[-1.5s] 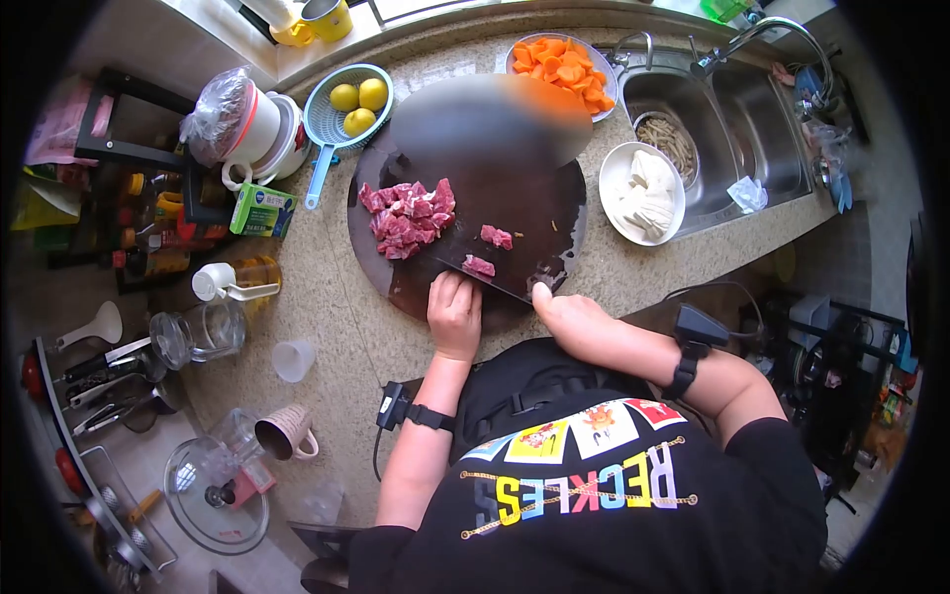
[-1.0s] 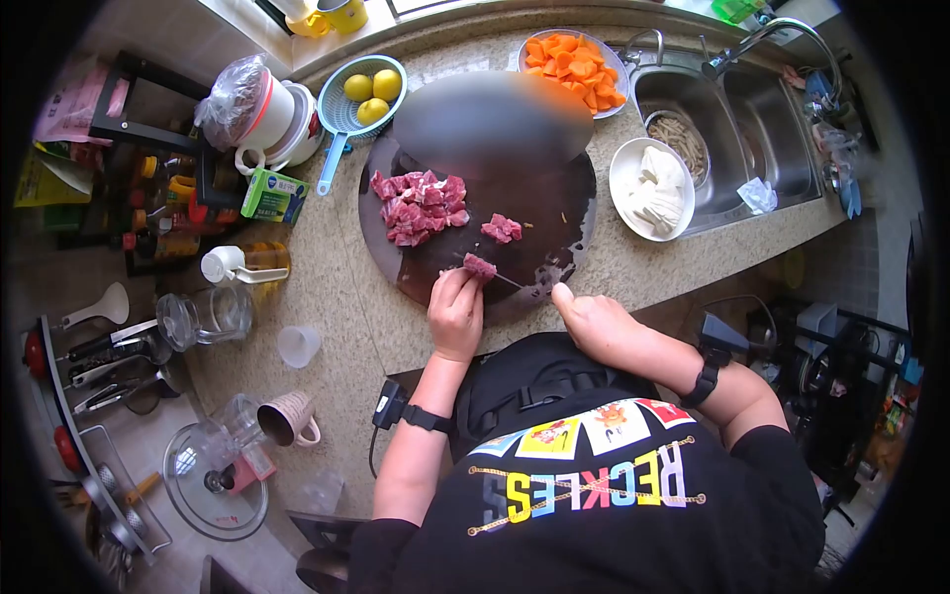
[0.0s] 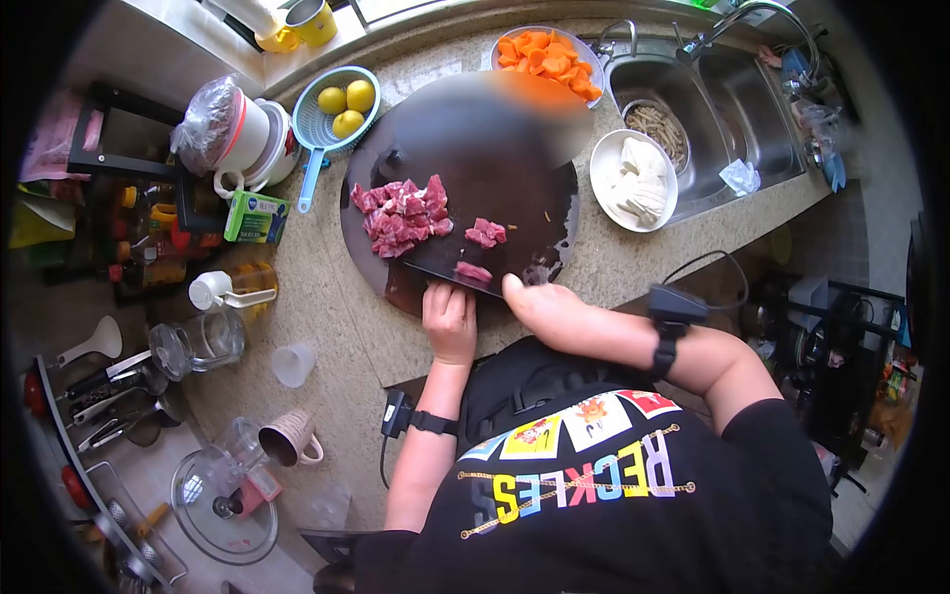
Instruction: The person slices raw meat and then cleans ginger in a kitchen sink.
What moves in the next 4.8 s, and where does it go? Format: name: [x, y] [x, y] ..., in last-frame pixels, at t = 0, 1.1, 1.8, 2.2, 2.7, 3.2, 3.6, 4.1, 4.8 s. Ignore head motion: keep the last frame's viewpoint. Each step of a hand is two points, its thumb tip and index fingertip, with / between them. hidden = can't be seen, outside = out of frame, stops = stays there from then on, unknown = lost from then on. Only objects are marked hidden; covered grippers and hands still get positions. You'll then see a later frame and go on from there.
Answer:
black-handled cleaver: [466, 282] [456, 269] [497, 300] [434, 286] [430, 284] [484, 283] [495, 313] [456, 304] [484, 310]
small strip of raw red meat: [471, 275] [446, 289] [452, 284] [447, 282] [446, 281] [449, 296] stops
left hand: [469, 289]/[463, 277] [468, 296]/[464, 284] [460, 301]/[457, 288] [458, 299]/[453, 289] [459, 300]/[455, 291] [448, 308]/[444, 298] [453, 309]/[448, 300] [449, 307]/[444, 297] [451, 312]/[446, 305]
right hand: [524, 302]/[520, 290] [521, 294]/[515, 282] [565, 326]/[558, 313] [500, 306]/[494, 294] [502, 307]/[493, 292] [548, 308]/[542, 293] [556, 325]/[551, 315] [517, 316]/[512, 305] [539, 325]/[537, 314]

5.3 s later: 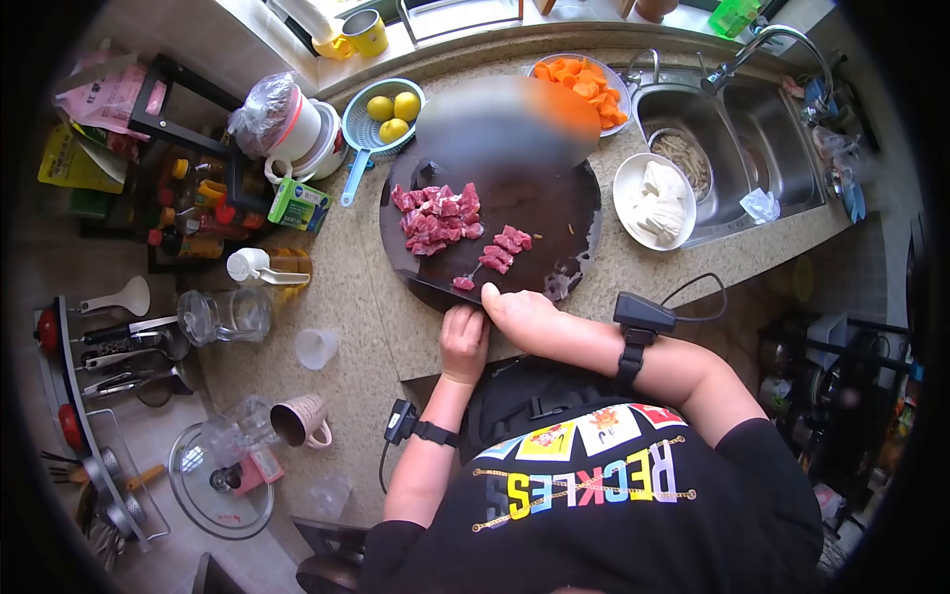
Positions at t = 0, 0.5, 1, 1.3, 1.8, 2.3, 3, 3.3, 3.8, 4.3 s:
black-handled cleaver: [454, 294] [465, 295] [498, 283] [478, 273] [551, 263] [487, 230] [531, 205] [569, 198] [540, 222] [540, 226]
small strip of raw red meat: [465, 284] [480, 289] [493, 262] [497, 259] [473, 239] [447, 219] hidden hidden hidden hidden
left hand: [483, 318]/[480, 309] [442, 298]/[440, 294] [491, 298]/[487, 285] [453, 285]/[451, 279] unknown
right hand: [509, 314]/[505, 300] [523, 316]/[516, 303] [555, 311]/[547, 296] [533, 297]/[530, 287] [582, 298]/[589, 285] [523, 268]/[533, 255] [564, 251]/[572, 230] [560, 259]/[562, 230] [582, 300]/[588, 271] [732, 358]/[737, 345]

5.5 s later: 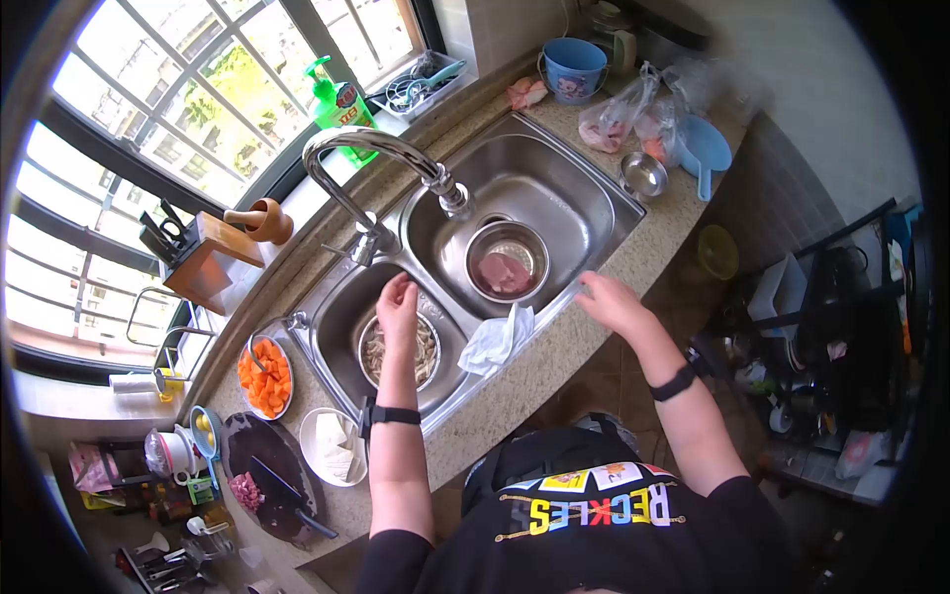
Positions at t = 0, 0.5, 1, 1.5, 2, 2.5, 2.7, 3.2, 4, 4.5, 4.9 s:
slab of raw pink meat: [505, 272] [497, 267] [495, 255] [496, 232] [508, 242] [475, 223] [475, 204] [479, 233] [471, 239] [487, 229] [452, 246]
left hand: [414, 281]/[407, 270] [469, 318]/[460, 311] [462, 297]/[455, 292] [370, 252]/[346, 250] [353, 251]/[328, 244] [467, 201]/[472, 199] [465, 200]/[468, 196] [463, 209]/[466, 206] [453, 225]/[467, 220] [475, 216]/[469, 205] [429, 239]/[428, 239]
right hand: [578, 293]/[583, 280] [509, 262]/[508, 243] [506, 263]/[501, 255] [504, 237]/[502, 225] [512, 250]/[515, 239] [475, 227]/[468, 209] [491, 235]/[482, 215] [460, 206]/[457, 209] [482, 239]/[463, 227] [497, 208]/[496, 201] [455, 220]/[456, 217]

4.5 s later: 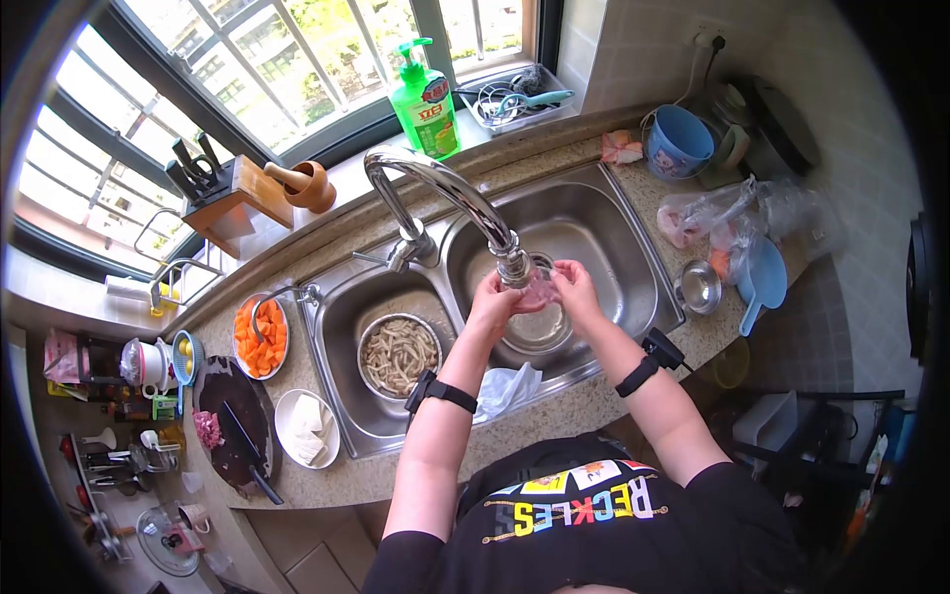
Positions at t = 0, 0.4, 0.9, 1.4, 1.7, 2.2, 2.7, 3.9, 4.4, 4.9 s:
slab of raw pink meat: [533, 293] [494, 296] [525, 299] [516, 303] [556, 305] [558, 318] [532, 337] [405, 430] [201, 420] [214, 386]
left hand: [526, 277]/[524, 260] [470, 277]/[469, 272] [363, 249]/[351, 249] [388, 263]/[368, 254] [441, 322]/[442, 311] [542, 343]/[523, 317] [499, 326]/[519, 324] [324, 521]/[324, 514] [285, 558]/[282, 553] [244, 527]/[243, 522]
right hand: [550, 271]/[551, 261] [504, 269]/[506, 265] [518, 283]/[531, 277] [516, 289]/[525, 278] [549, 306]/[562, 297] [550, 319]/[558, 310] [513, 326]/[519, 324] [380, 419]/[385, 416] [175, 416]/[180, 410] [207, 395]/[210, 371]

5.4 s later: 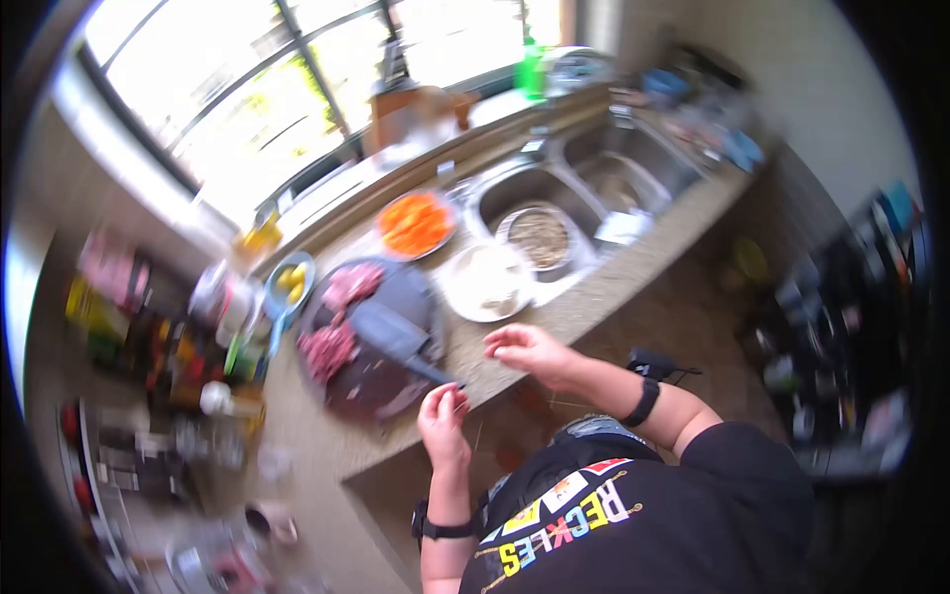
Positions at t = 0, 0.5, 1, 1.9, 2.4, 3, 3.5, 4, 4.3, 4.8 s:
stainless steel bowl: [623, 190] [623, 190] [623, 190] [623, 190] [623, 190] [623, 190] [611, 207] [629, 176] [627, 145] [613, 206]
left hand: [449, 389]/[454, 383] [590, 283]/[592, 278] [626, 165]/[626, 162] [506, 119]/[502, 134] [599, 134]/[599, 133] [619, 148]/[618, 146] [599, 158]/[595, 161] [617, 151]/[611, 153] [610, 155]/[608, 154] [547, 159]/[523, 166]
right hand: [497, 350]/[486, 339] [707, 305]/[700, 299] unknown

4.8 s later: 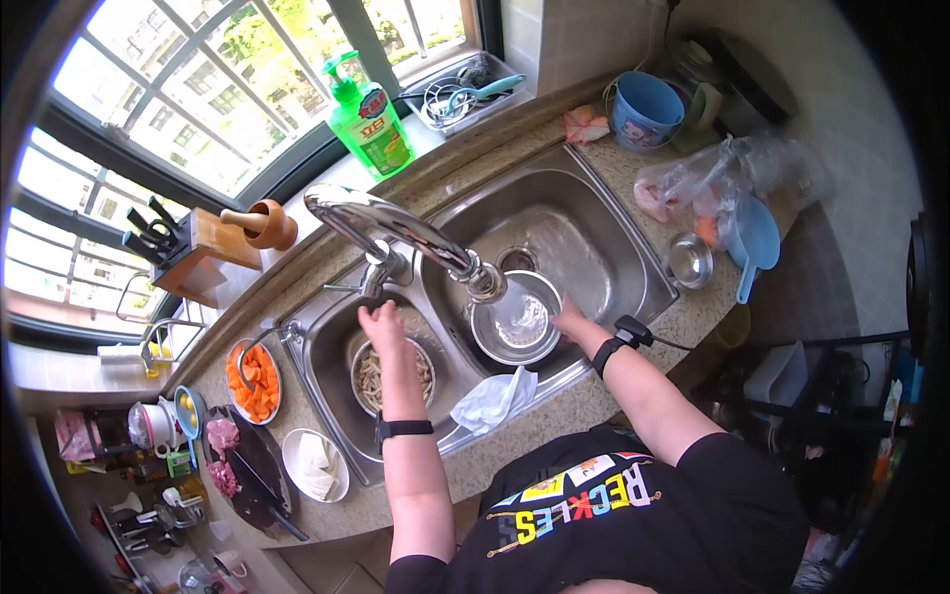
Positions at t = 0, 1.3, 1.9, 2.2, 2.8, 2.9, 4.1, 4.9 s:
stainless steel bowl: [515, 318] [537, 317] [551, 313] [551, 313] hidden hidden hidden hidden
small piece of ginger: hidden hidden hidden hidden hidden hidden [761, 390] [799, 363]
left hand: [390, 296]/[365, 296] [522, 327]/[522, 303] [732, 328]/[734, 317] [779, 348]/[781, 344] [760, 363]/[760, 365] [759, 365]/[759, 366] [763, 337]/[764, 340] [780, 324]/[779, 327]
right hand: [548, 310]/[554, 300] [584, 336]/[581, 323] [761, 358]/[761, 354] [763, 375]/[763, 375] [769, 384]/[769, 393] [772, 380]/[772, 391] [761, 383]/[761, 395] [799, 363]/[799, 367]

